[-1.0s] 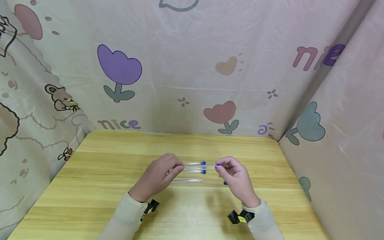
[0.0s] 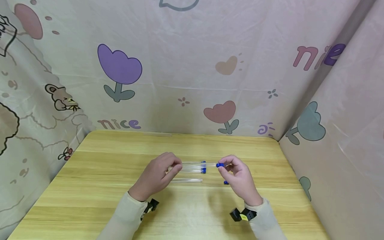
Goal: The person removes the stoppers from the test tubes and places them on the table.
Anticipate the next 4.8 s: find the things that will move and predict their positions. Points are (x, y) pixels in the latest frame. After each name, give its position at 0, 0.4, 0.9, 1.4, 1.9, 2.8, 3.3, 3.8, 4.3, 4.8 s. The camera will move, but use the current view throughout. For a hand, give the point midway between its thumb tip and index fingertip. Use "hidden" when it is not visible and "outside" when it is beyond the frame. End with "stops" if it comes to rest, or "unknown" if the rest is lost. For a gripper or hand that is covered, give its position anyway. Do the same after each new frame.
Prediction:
clear test tube: (194, 165) (192, 166) (190, 166) (189, 166) (189, 167) (186, 173) (186, 177) stops
blue stopper: (220, 165) (223, 164) (225, 170) (227, 178) (227, 178) hidden hidden hidden (225, 178) (225, 178)
left hand: (176, 169) (178, 167) (177, 166) (177, 166) (177, 167) (174, 173) (173, 177) (173, 180) (173, 180) (171, 175)
right hand: (216, 167) (217, 167) (221, 173) (222, 180) (221, 180) (217, 174) (212, 177) stops

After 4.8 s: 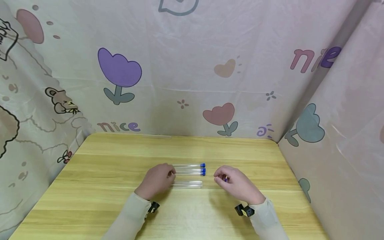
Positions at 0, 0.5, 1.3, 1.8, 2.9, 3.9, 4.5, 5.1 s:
clear test tube: (186, 174) (186, 174) (186, 174) (186, 174) (187, 173) (197, 161) (197, 164) (195, 165)
blue stopper: (203, 174) (203, 174) (203, 174) (203, 174) (205, 173) (221, 161) (222, 165) (220, 167)
left hand: (170, 177) (171, 165) (165, 169) (166, 175) (168, 176) (172, 163) (175, 165) (177, 168)
right hand: (211, 181) (214, 172) (213, 171) (212, 172) (211, 173) (220, 161) (220, 165) (217, 166)

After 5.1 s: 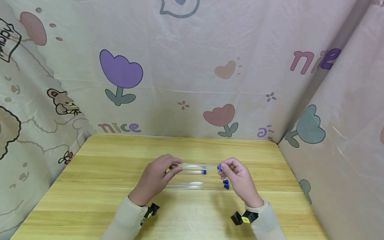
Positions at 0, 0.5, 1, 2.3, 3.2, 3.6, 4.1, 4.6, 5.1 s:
left hand: (178, 168) (178, 169) (178, 170) (182, 173) (174, 177) (182, 171) (181, 172) stops

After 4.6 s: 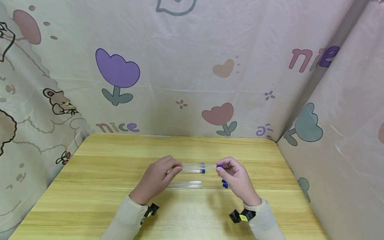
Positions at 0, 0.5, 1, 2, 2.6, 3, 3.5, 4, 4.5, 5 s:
clear test tube: (192, 167) (190, 167) (184, 174) (183, 177) stops
blue stopper: (220, 167) (221, 167) (220, 168) hidden hidden hidden hidden (224, 176) stops
left hand: (178, 170) (176, 170) (171, 176) (169, 178) stops
right hand: (214, 168) (215, 169) (214, 170) (212, 171) (211, 172) (212, 171) (216, 167) (220, 177) stops

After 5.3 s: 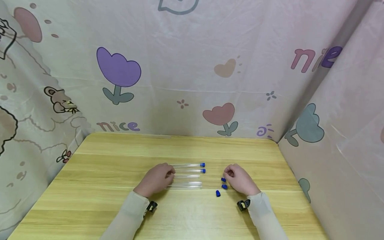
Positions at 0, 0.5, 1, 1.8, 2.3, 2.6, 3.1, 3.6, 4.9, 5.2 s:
clear test tube: (186, 171) (186, 171) (186, 171) (185, 171) (182, 172) (182, 169) (185, 170) (192, 161) (197, 164) (196, 165)
blue stopper: (203, 171) (203, 171) (203, 171) (201, 170) (200, 171) (199, 167) (203, 175) (215, 164) (221, 164) (221, 164)
left hand: (169, 177) (170, 175) (170, 175) (164, 173) (162, 175) (162, 173) (170, 167) (170, 162) (176, 166) (174, 168)
right hand: (221, 176) (211, 184) (213, 186) (213, 177) (213, 177) (214, 176) (214, 170) (215, 164) stops

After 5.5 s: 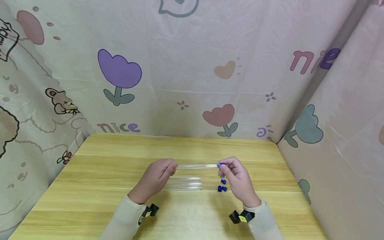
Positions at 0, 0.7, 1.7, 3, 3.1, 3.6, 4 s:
left hand: (170, 171) (178, 169) (174, 172) (177, 167) (177, 167) (173, 171) (168, 172)

